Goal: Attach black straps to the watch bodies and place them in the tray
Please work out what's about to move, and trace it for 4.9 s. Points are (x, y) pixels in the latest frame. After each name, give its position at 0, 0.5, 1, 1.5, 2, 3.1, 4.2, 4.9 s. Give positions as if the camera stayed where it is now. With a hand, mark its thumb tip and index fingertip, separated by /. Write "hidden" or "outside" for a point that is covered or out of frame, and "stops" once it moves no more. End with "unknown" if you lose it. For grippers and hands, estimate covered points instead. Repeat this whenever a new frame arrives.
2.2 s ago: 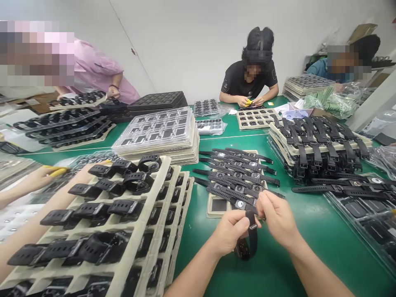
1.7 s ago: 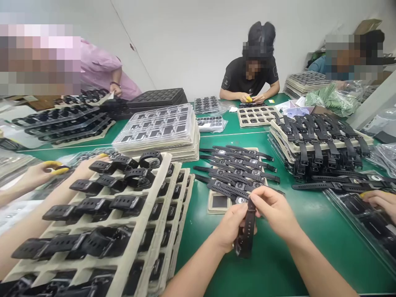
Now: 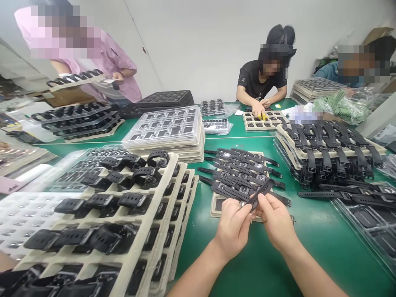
black smartwatch with strap: (254, 203) (252, 206) (239, 211) (256, 214) (257, 214) (256, 216) (251, 214) (255, 222)
left hand: (246, 216)/(256, 208) (245, 210)/(253, 209) (227, 191)/(232, 196) (249, 209)/(246, 195) (254, 214)/(255, 204) (253, 216)/(255, 205) (245, 209)/(249, 200) (246, 212)/(252, 210)
right hand: (258, 194)/(251, 202) (255, 199)/(243, 203) (244, 220)/(240, 194) (255, 204)/(251, 204) (254, 205)/(250, 211) (260, 204)/(255, 208) (252, 206)/(241, 202) (248, 205)/(241, 200)

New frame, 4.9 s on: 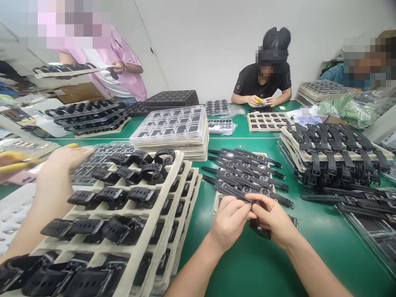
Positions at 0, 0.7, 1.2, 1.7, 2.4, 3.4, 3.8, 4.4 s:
black smartwatch with strap: (258, 221) (265, 215) (261, 200) (246, 206) (225, 203) stops
black smartwatch with strap: hidden hidden (240, 208) (240, 208) (244, 207) (268, 221) (255, 209) (256, 216)
left hand: (249, 211)/(255, 210) (253, 212)/(257, 215) (225, 206)/(231, 208) (204, 195)/(211, 195) (204, 195)/(210, 198) (268, 210)/(269, 213) (246, 193)/(247, 203) (259, 217)/(258, 208)
right hand: (252, 204)/(244, 200) (254, 200)/(261, 190) (262, 185)/(262, 184) (242, 203)/(246, 190) (247, 209)/(249, 208) (284, 209)/(270, 203) (264, 229)/(250, 219) (255, 199)/(261, 216)

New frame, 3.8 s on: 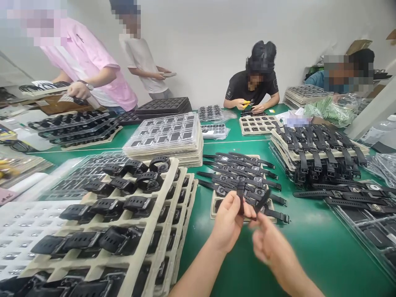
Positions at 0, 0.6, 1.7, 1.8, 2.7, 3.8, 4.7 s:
black smartwatch with strap: (249, 208) (250, 215) (251, 213) (253, 213) (259, 227) (268, 222) (259, 204)
left hand: (240, 194)/(242, 204) (253, 216)/(253, 208) (244, 204)/(251, 199) (249, 208)/(254, 199) (260, 208)/(269, 226) (268, 221)/(270, 235) (252, 214)/(259, 209)
right hand: (259, 227)/(246, 219) (249, 199)/(256, 216) (259, 194)/(250, 206) (258, 194)/(247, 199) (266, 186)/(264, 199) (267, 184)/(265, 194) (260, 194)/(250, 202)

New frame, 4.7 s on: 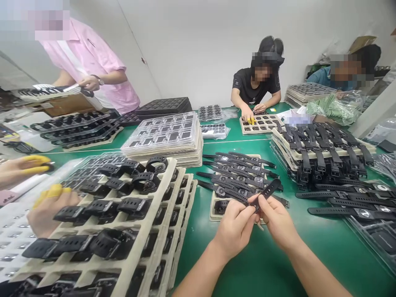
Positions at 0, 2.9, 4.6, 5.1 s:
black smartwatch with strap: (258, 206) (257, 219) (255, 213) (256, 215)
left hand: (252, 216)/(259, 211) (265, 224)/(262, 215) (259, 223)/(250, 200) (256, 217)/(251, 204)
right hand: (259, 196)/(250, 204) (259, 215)/(255, 212) (262, 208)/(258, 202) (260, 210)/(252, 205)

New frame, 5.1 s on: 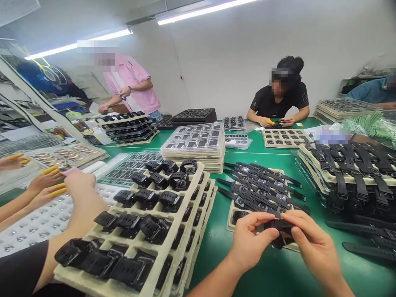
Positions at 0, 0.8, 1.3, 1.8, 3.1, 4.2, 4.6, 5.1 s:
black smartwatch with strap: (282, 232) (277, 233) (276, 233) (279, 230) (285, 238) (264, 226) (264, 226) hidden
black smartwatch with strap: hidden hidden hidden hidden hidden (283, 229) (279, 206) (275, 258)
left hand: (282, 233)/(276, 219) (283, 237)/(278, 222) (281, 234)/(280, 222) (276, 226)/(276, 215) (273, 234)/(281, 237) (246, 217)/(253, 219) (256, 221)/(264, 217) (277, 247)/(285, 252)
right hand: (286, 227)/(278, 220) (282, 227)/(278, 225) (281, 225)/(276, 225) (282, 215)/(273, 213) (275, 234)/(275, 223) (292, 237)/(295, 233) (305, 213)/(296, 206) (288, 218)/(288, 205)

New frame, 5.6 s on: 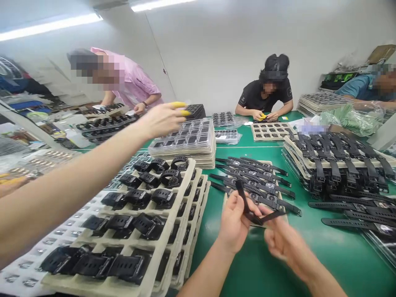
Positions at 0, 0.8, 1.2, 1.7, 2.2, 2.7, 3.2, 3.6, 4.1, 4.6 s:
black smartwatch with strap: (252, 216) (271, 221) (271, 218) (272, 218) (273, 218) (274, 218) (271, 217) (273, 217) (272, 219) (274, 220)
left hand: (244, 195)/(247, 197) (277, 226)/(272, 214) (275, 221)/(273, 210) (271, 217)/(270, 207) (270, 217)/(271, 207) (269, 216)/(270, 206) (267, 214)/(268, 205) (267, 216)/(270, 208) (270, 217)/(273, 210) (276, 222)/(275, 212)
right hand: (274, 224)/(261, 221) (271, 205)/(279, 225) (268, 207)/(277, 225) (275, 203)/(270, 214) (273, 204)/(278, 225) (275, 206)/(277, 220) (272, 208)/(272, 217) (276, 203)/(280, 218) (271, 207)/(276, 223) (271, 205)/(279, 224)

